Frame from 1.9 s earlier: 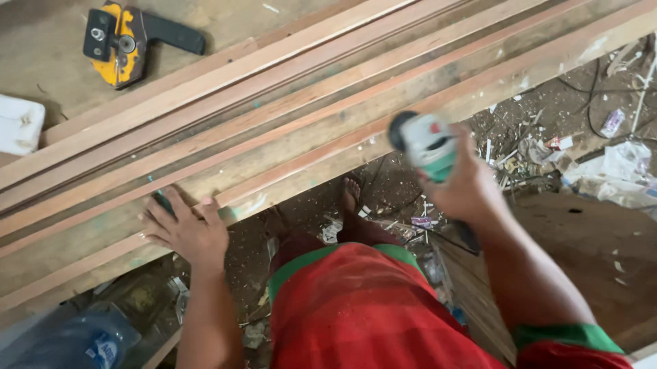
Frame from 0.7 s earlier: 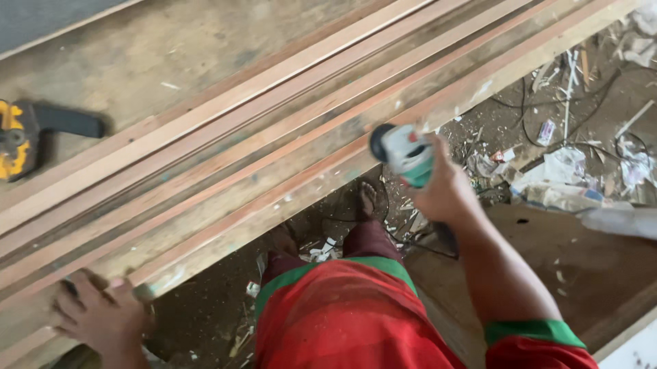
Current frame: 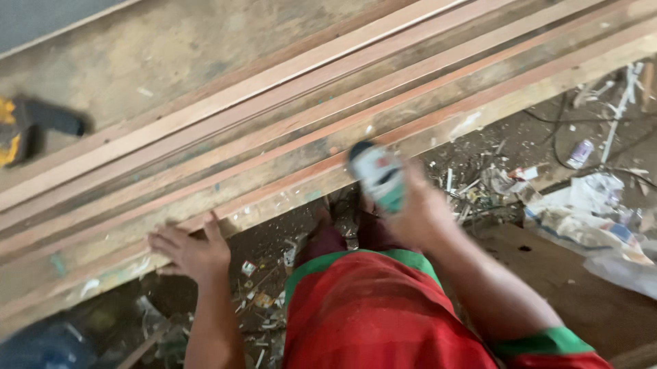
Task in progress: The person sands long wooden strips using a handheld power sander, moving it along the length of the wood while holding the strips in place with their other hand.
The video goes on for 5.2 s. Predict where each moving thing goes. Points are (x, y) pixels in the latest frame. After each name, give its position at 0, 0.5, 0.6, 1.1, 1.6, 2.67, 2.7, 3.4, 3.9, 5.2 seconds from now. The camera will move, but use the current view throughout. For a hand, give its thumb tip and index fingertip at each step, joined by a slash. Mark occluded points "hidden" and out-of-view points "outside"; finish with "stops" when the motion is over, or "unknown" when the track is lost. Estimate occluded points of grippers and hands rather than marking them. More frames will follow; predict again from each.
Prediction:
green and grey power sander: (388, 190) (453, 161) (491, 148) (605, 111) (488, 146) outside outside (581, 117) outside outside
long wooden strip: (308, 172) (351, 155) (361, 150) (394, 134) (410, 130) (454, 117) (448, 121) (473, 116) (474, 118) (516, 97)
left hand: (212, 213)/(156, 225) (207, 207)/(154, 226) (207, 207)/(157, 225) (295, 188)/(272, 185) (327, 166)/(278, 172) (390, 155)/(373, 143) (379, 160)/(364, 149) (403, 107)/(339, 110) (393, 113)/(337, 114) (413, 112)/(383, 108)
right hand: (382, 207)/(401, 159) (444, 185)/(459, 128) (481, 165)/(501, 119) (584, 123)/(619, 82) (492, 165)/(498, 110) (653, 119)/outside (642, 123)/outside (583, 146)/(591, 88) outside outside

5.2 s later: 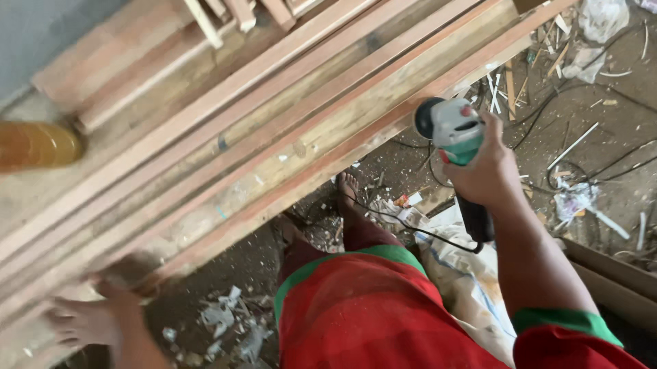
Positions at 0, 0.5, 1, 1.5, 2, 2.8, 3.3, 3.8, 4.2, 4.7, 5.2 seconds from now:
green and grey power sander: (462, 151) (384, 207) (250, 266) (330, 209) (424, 159) (453, 128) (532, 101) (385, 177) (425, 143) (559, 61) (466, 109)
long wooden strip: (277, 198) (256, 212) (211, 241) (245, 220) (258, 210) (292, 185) (326, 159) (293, 189) (310, 176) (331, 162) (326, 165)
left hand: (108, 281)/(54, 300) (223, 249)/(211, 234) (143, 243)/(97, 247) (143, 244)/(95, 250) (142, 249)/(94, 251) (145, 236)/(96, 255) (324, 176)/(301, 161) (271, 188)/(238, 173) (278, 154)/(227, 156) (281, 160)/(225, 159) (284, 153)/(226, 157)
right hand: (444, 167)/(474, 120) (369, 223)/(392, 172) (267, 287)/(248, 232) (331, 234)/(333, 179) (409, 175)/(435, 128) (449, 147)/(457, 97) (513, 118)/(551, 67) (396, 203)/(388, 147) (433, 172)/(432, 113) (544, 83)/(567, 30) (476, 133)/(480, 81)

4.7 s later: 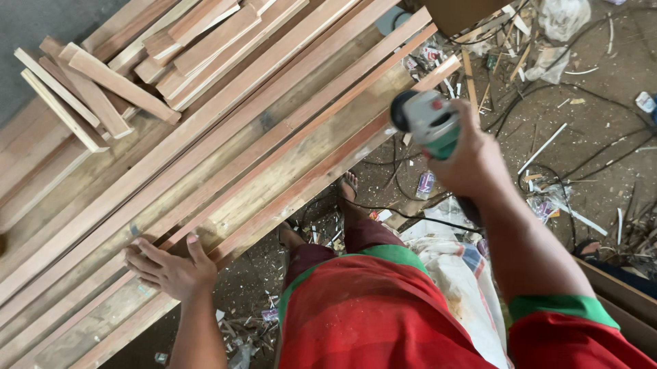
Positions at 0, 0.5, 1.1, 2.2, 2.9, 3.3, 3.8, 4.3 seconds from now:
green and grey power sander: (439, 138) (356, 188) (417, 146) (505, 100) (564, 74) (551, 107) (522, 99) (514, 90)
long wooden strip: (251, 225) (244, 231) (271, 210) (282, 202) (297, 188) (319, 175) (313, 181) (295, 189)
left hand: (193, 237)/(136, 242) (190, 235)/(137, 239) (191, 229)/(134, 241) (197, 231)/(137, 240) (213, 215)/(179, 221) (358, 162)/(330, 151) (353, 153)/(341, 147) (363, 149)/(339, 143)
right hand: (427, 161)/(445, 108) (365, 212)/(369, 157) (421, 172)/(427, 119) (485, 118)/(520, 66) (545, 94)/(574, 46) (540, 114)/(542, 73) (514, 115)/(495, 73) (509, 107)/(487, 68)

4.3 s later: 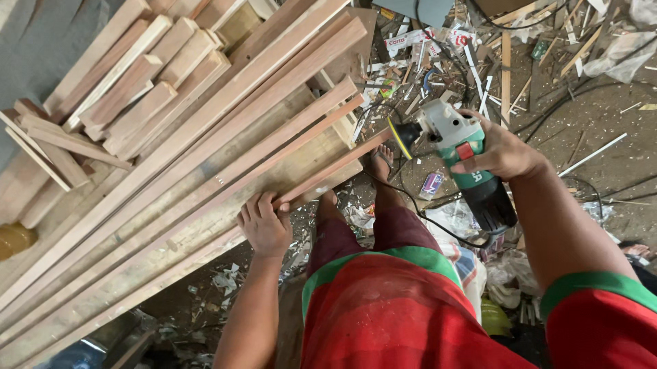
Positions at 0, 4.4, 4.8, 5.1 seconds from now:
green and grey power sander: (464, 159) hidden (281, 329) (250, 352)
long wooden strip: (210, 249) (8, 300) (176, 76) (176, 76)
left hand: (288, 208)/(273, 194) (0, 303)/(11, 312) (40, 311)/(41, 311) (74, 308)/(67, 304)
right hand: (452, 180)/(444, 125) (332, 245)/(338, 234) (278, 327)/(283, 321) (245, 349)/(254, 337)

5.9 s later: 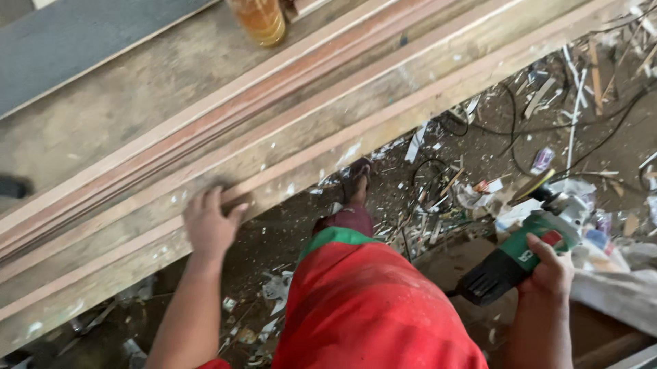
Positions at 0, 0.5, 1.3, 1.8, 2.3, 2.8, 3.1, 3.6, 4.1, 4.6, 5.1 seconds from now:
green and grey power sander: (526, 249) (425, 337) outside outside outside outside outside outside outside outside outside
long wooden strip: (298, 159) (179, 252) (17, 343) outside outside outside outside outside outside outside outside
left hand: (244, 203)/(220, 187) (181, 255)/(177, 240) (34, 334)/(33, 326) outside outside outside outside outside outside outside outside
right hand: (532, 235)/(537, 221) (426, 324)/(434, 307) outside outside outside outside outside outside outside outside outside

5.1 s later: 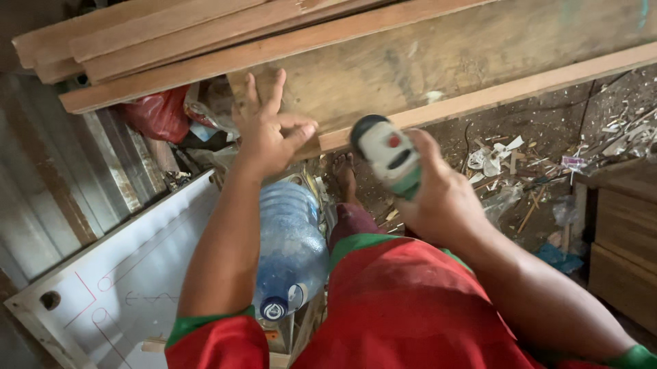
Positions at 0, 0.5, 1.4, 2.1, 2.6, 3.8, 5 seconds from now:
green and grey power sander: (394, 161) (403, 165) (395, 171) (456, 154) (445, 154) (445, 152) outside
long wooden strip: (493, 96) (483, 102) (490, 99) (517, 93) (587, 76) (611, 73) outside
left hand: (315, 126)/(317, 129) (313, 127)/(317, 136) (293, 113)/(307, 111) (316, 134)/(317, 127) (330, 142)/(320, 134) (321, 142)/(310, 131) (513, 75)/(466, 44)
right hand: (392, 199)/(409, 134) (405, 201)/(423, 140) (392, 212)/(406, 145) (441, 195)/(470, 132) (449, 196)/(469, 128) (465, 192)/(478, 122) outside

